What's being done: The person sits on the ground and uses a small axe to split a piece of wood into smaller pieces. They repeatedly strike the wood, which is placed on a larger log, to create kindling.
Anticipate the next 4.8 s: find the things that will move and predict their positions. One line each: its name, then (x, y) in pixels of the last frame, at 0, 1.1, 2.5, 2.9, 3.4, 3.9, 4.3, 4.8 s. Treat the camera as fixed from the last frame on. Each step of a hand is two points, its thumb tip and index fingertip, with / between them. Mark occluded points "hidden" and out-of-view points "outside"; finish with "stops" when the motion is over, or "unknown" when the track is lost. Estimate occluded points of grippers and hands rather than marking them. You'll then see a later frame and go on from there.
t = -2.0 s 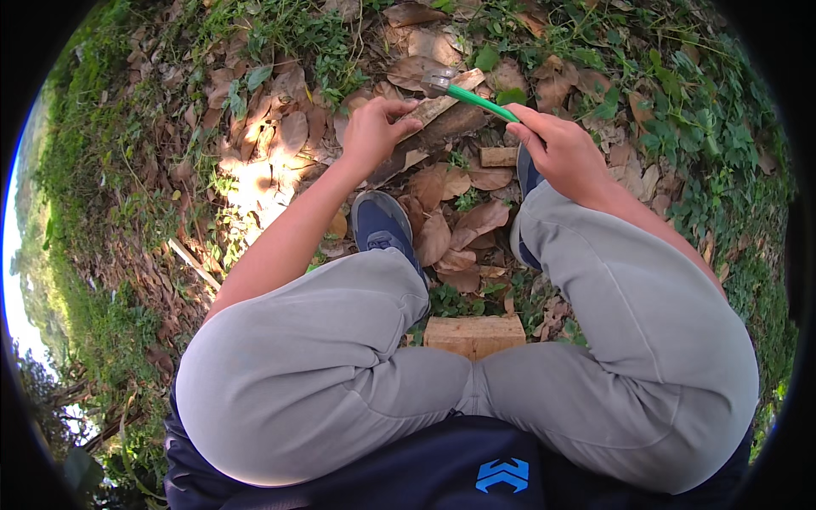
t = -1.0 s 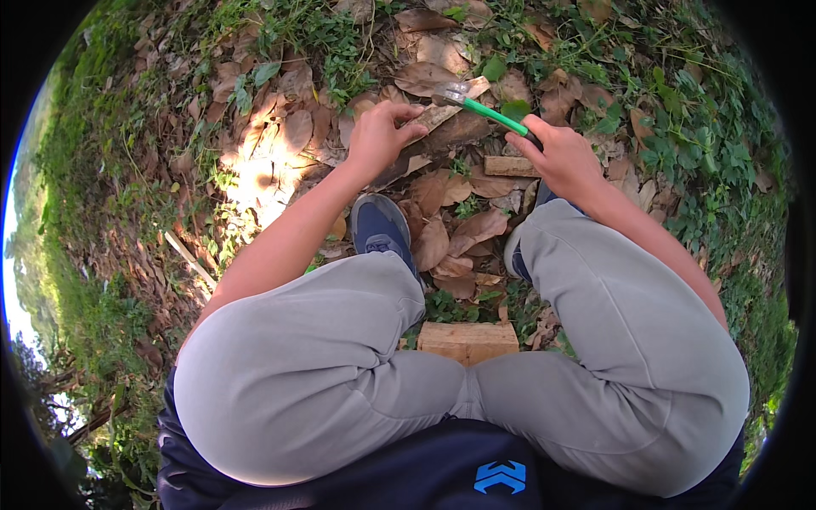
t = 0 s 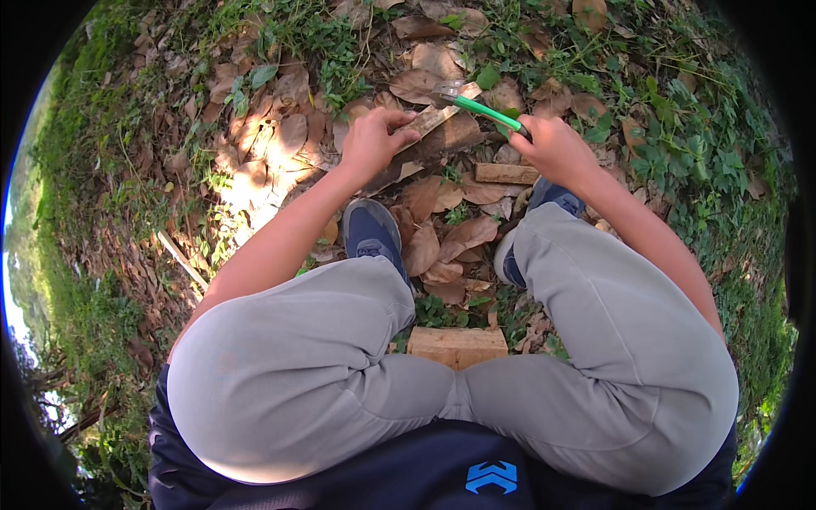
green-handled claw hammer: (485, 111) (487, 97) (480, 111) (514, 104) (493, 128) (520, 107) (518, 126) (519, 126)
short pale piece of wood: (433, 116) (433, 114) (430, 115) (448, 126) (436, 133) (426, 127) (434, 115) (463, 124)
left hand: (418, 137)/(409, 120) (416, 139)/(404, 121) (421, 139)/(410, 116) (423, 148)/(417, 124) (421, 160)/(422, 123) (401, 152)/(401, 126) (411, 148)/(407, 119) (433, 168)/(443, 122)
right hand: (515, 133)/(526, 135) (513, 119)/(522, 121) (507, 135)/(517, 133) (531, 140)/(540, 147) (523, 155)/(532, 155) (537, 147)/(541, 144) (521, 146)/(526, 129) (472, 140)/(468, 150)

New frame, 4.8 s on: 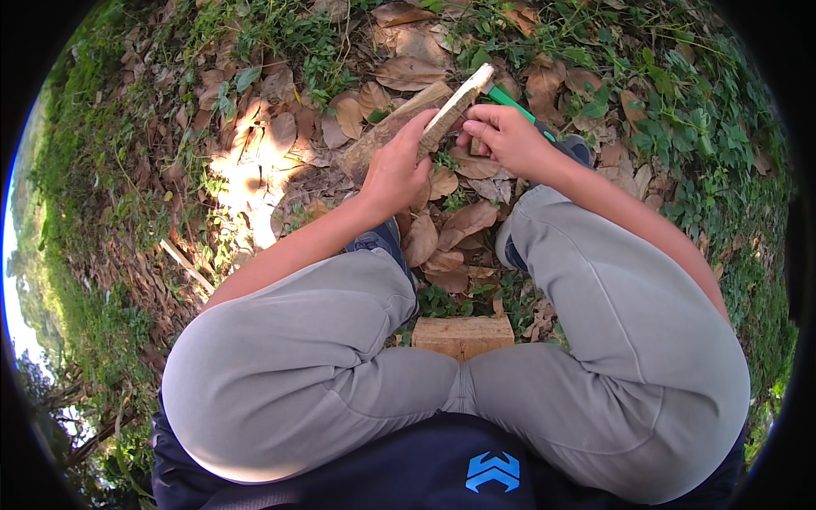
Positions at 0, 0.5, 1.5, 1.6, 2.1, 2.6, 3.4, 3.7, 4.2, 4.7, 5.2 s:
green-handled claw hammer: (510, 105) (510, 105) (515, 102) (526, 86) (484, 70) (475, 99) (493, 107) (473, 110) (487, 116) (509, 128) (512, 129)
short pale piece of wood: (454, 108) (455, 114) (423, 107) (430, 116) (414, 108) (421, 118) (441, 128) (421, 129) (418, 88) (439, 111) (440, 117)
left hand: (427, 155)/(433, 108) (428, 160)/(439, 114) (415, 145)/(405, 119) (418, 149)/(405, 121) (384, 139)/(403, 99) (393, 148)/(411, 106) (437, 144)/(411, 133) (431, 150)/(408, 134) (415, 125)/(406, 105) (435, 145)/(428, 122) (434, 154)/(429, 129)
right hand: (464, 125)/(461, 135) (465, 128)/(457, 136) (541, 124)/(543, 105) (548, 115)/(552, 96) (519, 103)/(516, 80) (513, 120)/(516, 103) (517, 124)/(524, 123) (501, 130)/(507, 130) (489, 150)/(516, 155) (511, 152)/(541, 164) (527, 157)/(545, 160)

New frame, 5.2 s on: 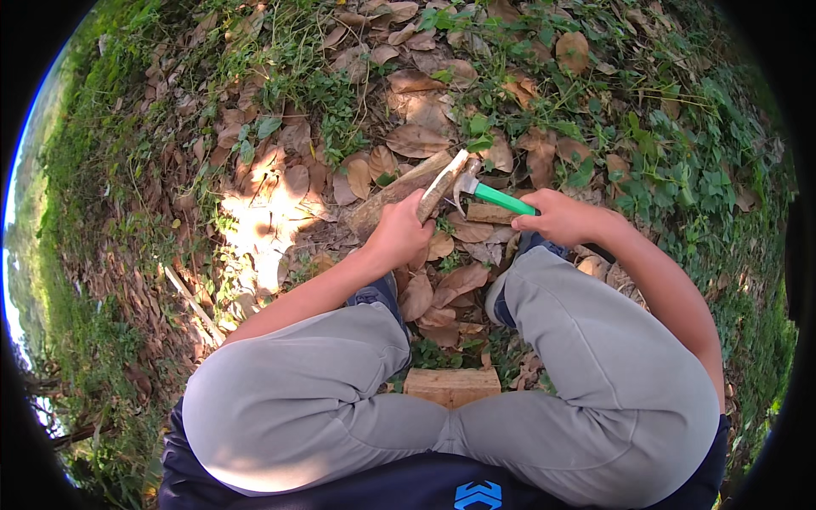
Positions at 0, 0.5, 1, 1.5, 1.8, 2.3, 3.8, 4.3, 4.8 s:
green-handled claw hammer: (505, 200) (505, 189) (493, 207) (499, 211) (510, 210) (497, 202) (511, 214) (511, 205) (531, 206)
short pale piece of wood: (441, 185) (437, 172) (432, 182) (436, 193) (447, 195) (433, 192) (440, 193) (430, 190) (462, 201)
left hand: (433, 219)/(431, 196) (430, 209)/(428, 179) (423, 221)/(417, 192) (428, 226)/(425, 201) (437, 231)/(432, 206) (425, 220)/(418, 200) (435, 221)/(433, 179) (453, 220)/(439, 181) (455, 237)/(440, 189)
right hand: (517, 225)/(533, 226) (527, 212)/(533, 208) (500, 230)/(518, 231) (505, 237)/(526, 238) (522, 236)/(535, 232) (516, 223)/(525, 214) (544, 219)/(533, 205) (543, 210)/(533, 196) (568, 213)/(562, 208)

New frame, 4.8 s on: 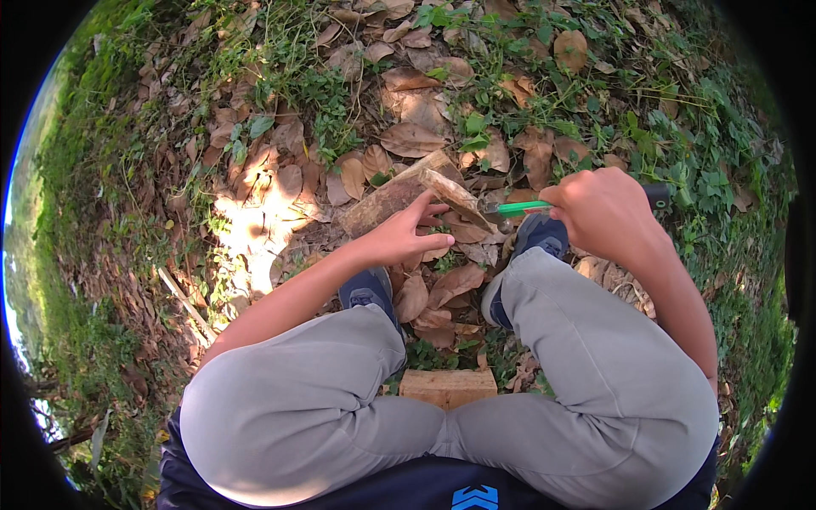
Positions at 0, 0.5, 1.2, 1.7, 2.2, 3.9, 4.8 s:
green-handled claw hammer: (529, 207) (534, 217) (518, 219) (504, 214) (507, 217) (495, 218) (465, 177)
short pale piece of wood: (459, 201) (481, 209) (468, 217) (461, 215) (463, 211) (465, 208) (452, 206)
left hand: (451, 238)/(436, 189) (455, 223)/(451, 218) (435, 203)/(431, 204) (423, 202)/(423, 204) (432, 206)/(417, 207) (436, 198)/(438, 192) (337, 135)/(337, 136)
right hand: (567, 214)/(561, 209) (573, 226)/(571, 228) (556, 230)/(557, 230) (539, 218)/(534, 214) (539, 230)/(539, 221) (535, 234)/(531, 225) (477, 222)/(493, 198)

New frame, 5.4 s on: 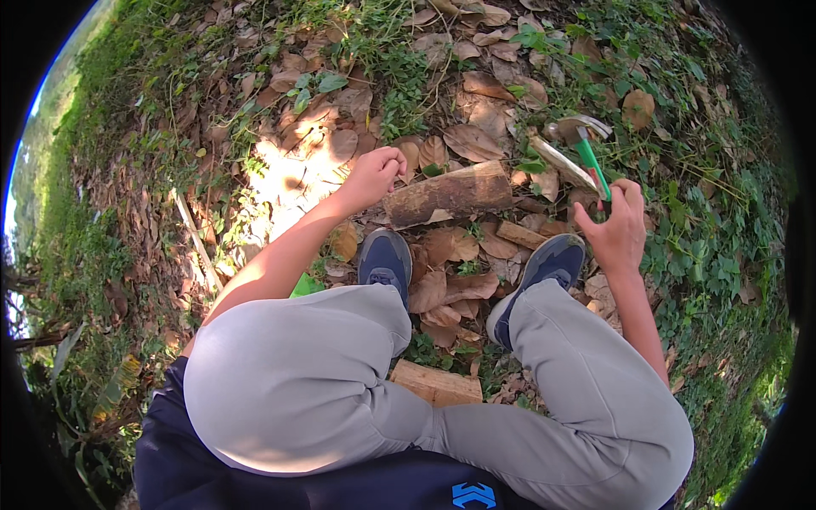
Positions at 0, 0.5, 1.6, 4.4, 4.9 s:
green-handled claw hammer: (593, 166) (648, 227) (677, 232) hidden hidden
short pale piece of wood: (562, 163) (575, 178) stops
long thin wooden slat: (198, 242) (198, 242) (208, 328) (357, 49) (383, 197)
left hand: (394, 164)/(403, 172) (236, 259)/(244, 259) (244, 299)/(245, 302) (239, 141)/(245, 128) (279, 220)/(275, 202)
right hand: (585, 205)/(606, 202) (639, 273)/(655, 273) (660, 323)/(688, 327) unknown

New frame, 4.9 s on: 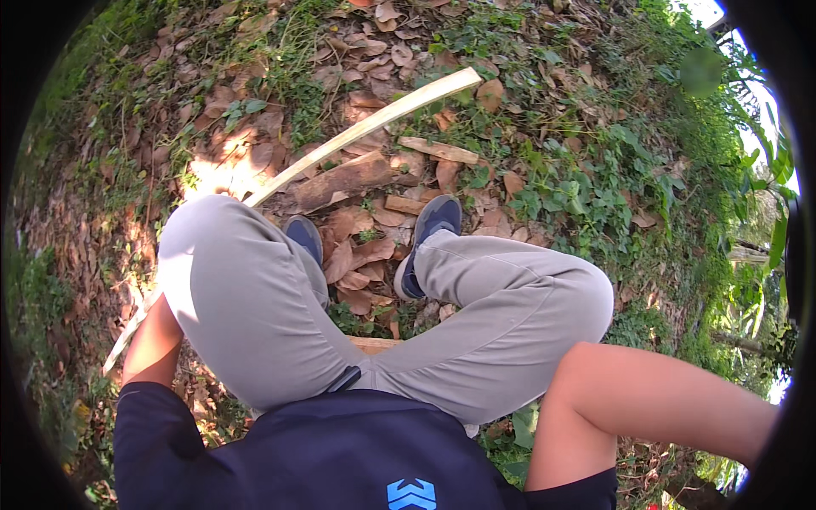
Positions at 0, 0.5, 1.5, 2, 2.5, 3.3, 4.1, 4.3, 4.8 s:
green-handled claw hammer: hidden hidden (559, 148) (422, 217) (429, 244) (437, 239) (437, 240) (437, 238) hidden
long thin wooden slat: (293, 172) (283, 168) (248, 165) (273, 231) (292, 226) stops
left hand: (216, 214)/(213, 200) (212, 233)/(206, 220) (199, 211)/(190, 201) (222, 269)/(213, 256) (236, 219)/(231, 211) (298, 213)/(298, 209) (299, 215)/(299, 212) (295, 210)/(294, 207) (173, 269)/(181, 274)

